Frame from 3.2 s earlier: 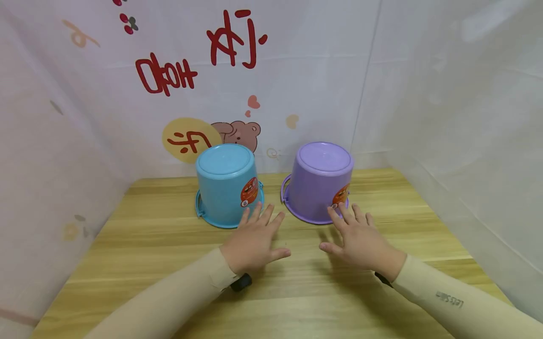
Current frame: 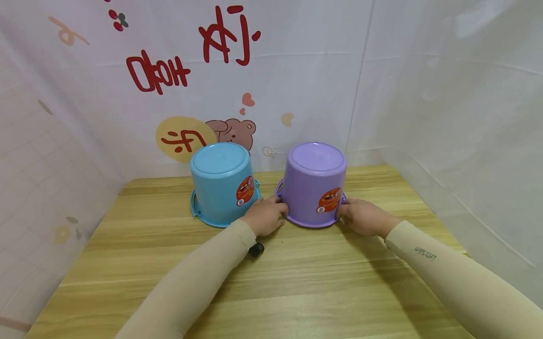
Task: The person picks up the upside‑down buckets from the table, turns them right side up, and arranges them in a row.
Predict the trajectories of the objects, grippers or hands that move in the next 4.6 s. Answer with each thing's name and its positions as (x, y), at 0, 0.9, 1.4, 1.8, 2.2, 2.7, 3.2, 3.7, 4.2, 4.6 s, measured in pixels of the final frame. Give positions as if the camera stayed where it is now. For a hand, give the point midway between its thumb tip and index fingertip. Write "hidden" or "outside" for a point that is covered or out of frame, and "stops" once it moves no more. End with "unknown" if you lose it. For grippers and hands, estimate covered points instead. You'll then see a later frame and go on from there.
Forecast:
purple plastic bucket: (313, 185) (314, 172) (313, 166) (313, 160) (311, 160) (312, 172) (312, 176) stops
left hand: (287, 221) (288, 203) (287, 194) (286, 189) (284, 187) (285, 177) (283, 176) stops
right hand: (345, 220) (341, 212) (339, 199) (340, 193) (343, 189) (346, 181) (345, 180) (349, 175) stops

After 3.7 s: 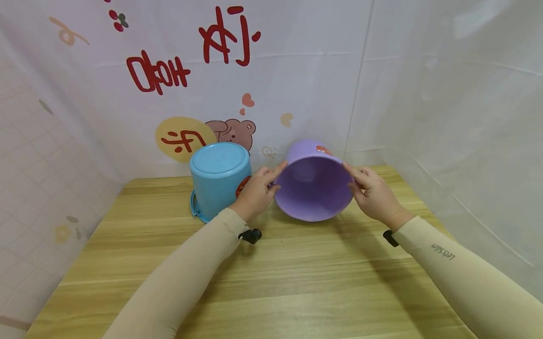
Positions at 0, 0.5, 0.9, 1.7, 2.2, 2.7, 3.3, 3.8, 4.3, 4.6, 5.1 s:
purple plastic bucket: (313, 182) (311, 182) (310, 180) (312, 178) (313, 174) (313, 170) (312, 168) (312, 166) stops
left hand: (285, 174) (282, 170) (281, 173) (280, 172) (280, 166) (278, 162) (280, 160) (288, 169) (287, 164) stops
right hand: (348, 176) (346, 176) (346, 173) (348, 169) (346, 172) (346, 173) (345, 168) (343, 166) (341, 161) (336, 159) (335, 156)

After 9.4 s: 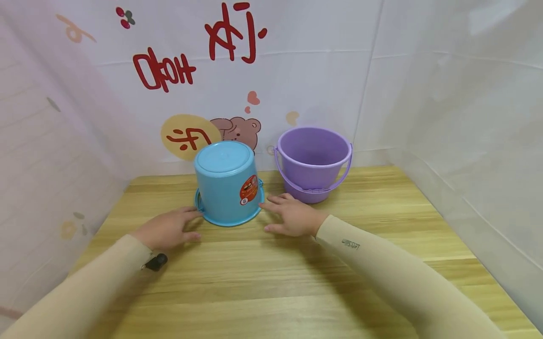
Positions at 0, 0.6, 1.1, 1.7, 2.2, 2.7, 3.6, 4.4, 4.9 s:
blue plastic bucket: (228, 184) (228, 184) (228, 184) (228, 184) (228, 184) (230, 183) (233, 179) (231, 170) (230, 165)
left hand: (202, 227) (206, 229) (208, 230) (209, 228) (209, 228) (207, 228) (208, 219) (206, 209) (204, 202)
right hand: (261, 217) (256, 224) stops

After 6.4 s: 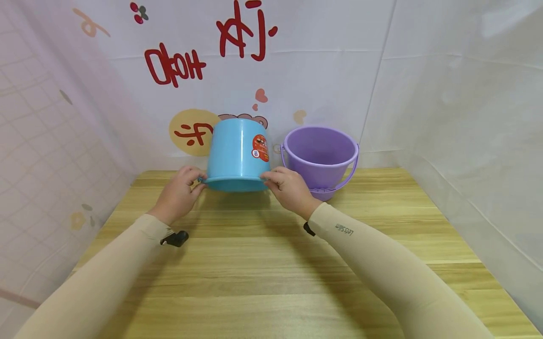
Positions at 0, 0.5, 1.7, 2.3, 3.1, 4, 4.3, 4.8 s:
blue plastic bucket: (238, 155) (237, 158) (234, 182) (233, 183) (234, 176) (233, 172) stops
left hand: (206, 184) (202, 180) (201, 166) (199, 160) (204, 165) (201, 161) stops
right hand: (262, 181) (263, 179) (267, 169) (266, 171) (271, 161) (270, 159) (266, 164) (265, 165)

